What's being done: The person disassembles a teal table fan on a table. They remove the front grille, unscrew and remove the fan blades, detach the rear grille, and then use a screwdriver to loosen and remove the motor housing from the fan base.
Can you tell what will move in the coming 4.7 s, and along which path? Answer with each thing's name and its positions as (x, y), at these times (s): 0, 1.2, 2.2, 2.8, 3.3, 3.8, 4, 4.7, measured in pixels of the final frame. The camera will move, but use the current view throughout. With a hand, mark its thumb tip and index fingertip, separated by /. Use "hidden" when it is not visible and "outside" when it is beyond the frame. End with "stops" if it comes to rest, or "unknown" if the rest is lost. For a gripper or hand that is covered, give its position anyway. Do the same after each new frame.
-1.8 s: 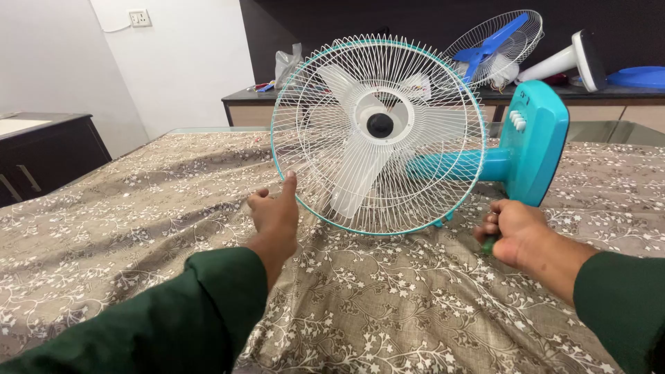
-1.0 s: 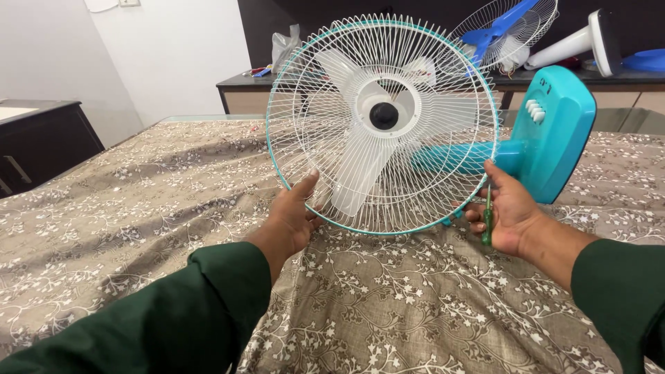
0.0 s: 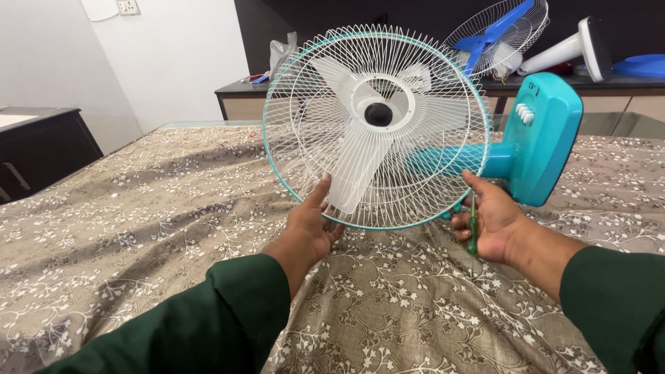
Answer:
white wire front grille: (380, 106) (390, 88) stops
green-handled screwdriver: (473, 229) (503, 194) (484, 183) stops
left hand: (327, 178)/(328, 193) (338, 131)/(331, 159) (337, 134)/(332, 162) (337, 135)/(334, 161) (336, 137)/(333, 160) (335, 138)/(337, 161) (335, 138)/(336, 162) (334, 139)/(335, 167)
right hand: (465, 172)/(461, 197) (502, 208)/(485, 193) (495, 179)/(492, 177) (488, 168)/(496, 164) (490, 173)/(483, 174) (493, 168)/(486, 169) (493, 168)/(491, 169) (494, 163)/(496, 164)

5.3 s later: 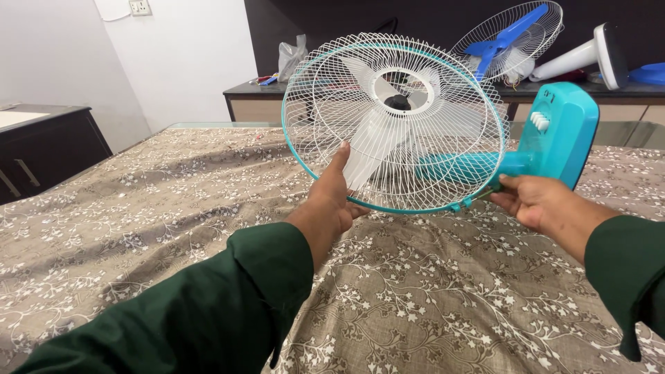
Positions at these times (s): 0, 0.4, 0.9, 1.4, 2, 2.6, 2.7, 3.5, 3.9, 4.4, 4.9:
white wire front grille: (400, 99) (401, 98) (401, 98) (401, 97) (393, 118) (386, 115) (390, 116) (398, 123) stops
green-handled screwdriver: (490, 189) (491, 187) (493, 187) (495, 185) (528, 148) (415, 192) (395, 199) (363, 200) (360, 199) (344, 218) (344, 212)
left hand: (345, 144)/(347, 169) (345, 142)/(348, 167) (344, 144)/(344, 172) (344, 142)/(344, 170) (342, 182)/(339, 207) (297, 191)/(304, 209) (295, 193)/(308, 207) (314, 214)/(318, 213) stops
right hand: (502, 177)/(500, 179) (501, 173)/(499, 170) (505, 169)/(499, 173) (500, 172)/(502, 168) (518, 157)/(522, 146) (391, 209)/(393, 189) (376, 221)/(374, 198) (353, 218)/(351, 190) (350, 226)/(356, 191) (350, 221)/(317, 196) (347, 219)/(329, 199)

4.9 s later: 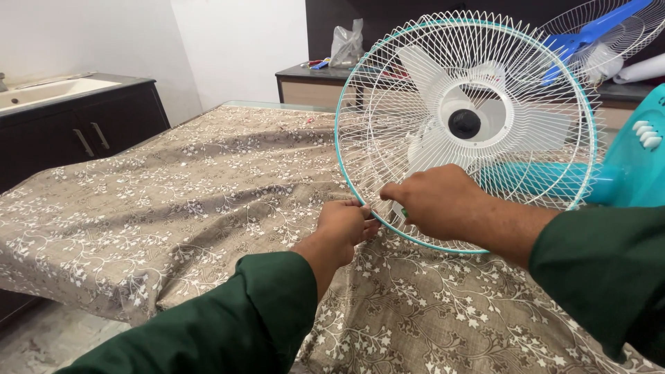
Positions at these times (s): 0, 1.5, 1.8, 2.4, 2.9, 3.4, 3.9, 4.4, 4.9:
teal table fan: (527, 177) (493, 121) (488, 104) (488, 97) (488, 174) (534, 173) (543, 178) (545, 180) (553, 177)
white wire front grille: (472, 117) (478, 116) (474, 111) (477, 108) (472, 112) (476, 124) (458, 102) (465, 91) (468, 93)
green-handled screwdriver: (404, 212) (363, 123) (357, 116) (361, 113) (376, 102) (548, 78) hidden hidden hidden
left hand: (368, 206)/(371, 209) (337, 123)/(338, 130) (338, 125)/(337, 131) (339, 123)/(343, 128) (336, 117)/(339, 126) (488, 66)/(482, 60) (595, 106)/(589, 78) (601, 118)/(579, 90) (605, 132)/(579, 81)
right hand: (408, 220)/(389, 196) (356, 134)/(366, 115) (356, 139)/(369, 114) (359, 141)/(368, 115) (367, 125)/(374, 106) (526, 99)/(546, 87) (648, 132)/outside (648, 143)/(648, 108) (651, 141)/(652, 107)

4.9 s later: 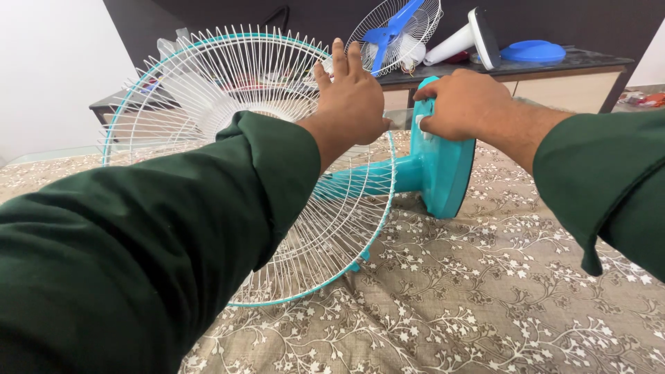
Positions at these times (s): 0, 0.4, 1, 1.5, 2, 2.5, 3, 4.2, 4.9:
teal table fan: (362, 178) (352, 179) (343, 186) (342, 186) (342, 185) (329, 197) stops
white wire front grille: (265, 112) (251, 112) (247, 124) (245, 125) (250, 122) (251, 139) (248, 141) (227, 102) outside
green-handled screwdriver: hidden hidden hidden hidden hidden (409, 55) (278, 98) (245, 109) outside
left hand: (389, 127)/(357, 84) (376, 119)/(338, 69) (373, 123)/(338, 76) (374, 125)/(340, 78) (377, 118)/(344, 68) (361, 119)/(356, 76) (274, 160)/(257, 139) (289, 164)/(240, 138) outside
right hand: (423, 128)/(418, 97) (401, 115)/(394, 101) (374, 102)/(373, 108) (376, 104)/(372, 101) (381, 99)/(377, 104) (399, 51)/(408, 39) (260, 114)/(270, 94) (343, 116)/(396, 117) outside

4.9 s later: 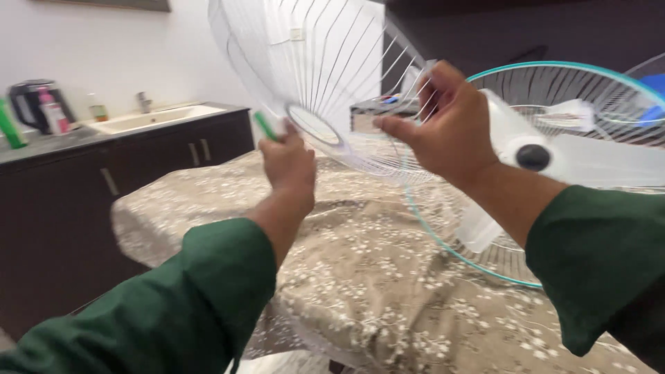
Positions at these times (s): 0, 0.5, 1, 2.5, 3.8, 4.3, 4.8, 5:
teal table fan: (592, 156) (592, 156) (592, 156) (622, 218) (623, 206) stops
white wire front grille: (317, 109) (273, 212) (269, 207) stops
green-handled screwdriver: (267, 128) (165, 261) (158, 238) hidden hidden hidden hidden hidden
translucent three-blade propeller: (528, 168) (528, 168) (528, 168) (528, 168) (528, 168) (524, 195) stops
black blade cap: (533, 157) (533, 157) (533, 157) (533, 157) (533, 157) (535, 178) stops
left hand: (291, 117)/(282, 136) (157, 217)/(171, 241) (193, 241)/(167, 255) (418, 212)/(413, 218) (460, 183)/(446, 174) (530, 147)/(504, 176) (519, 150)/(521, 179) (519, 147)/(522, 180)
right hand: (376, 124)/(423, 109) (303, 234)/(316, 211) (349, 251)/(330, 213) (595, 267)/(597, 285) (606, 212)/(627, 205) (539, 152)/(568, 186) (539, 159)/(567, 185) (538, 162)/(565, 189)

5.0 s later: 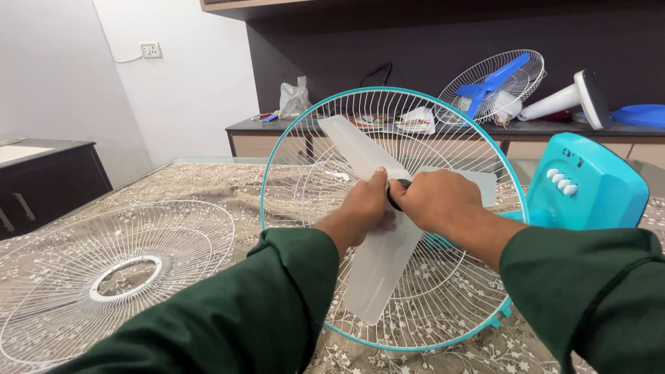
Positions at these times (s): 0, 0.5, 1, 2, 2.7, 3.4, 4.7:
translucent three-blade propeller: (396, 210) (398, 210) (394, 213) (408, 216) (400, 215) (405, 214) (408, 216)
left hand: (380, 169)/(391, 199) (385, 170)/(390, 207) (384, 170)/(391, 205) (378, 184)/(397, 206) (395, 222)/(375, 147) (394, 229)/(384, 168) (397, 232)/(386, 170)
right hand: (394, 185)/(422, 205) (398, 205)/(424, 191) (394, 199)/(410, 193) (395, 200)/(419, 194) (407, 208)/(396, 189) (406, 203)/(400, 184) (408, 206)/(401, 183)

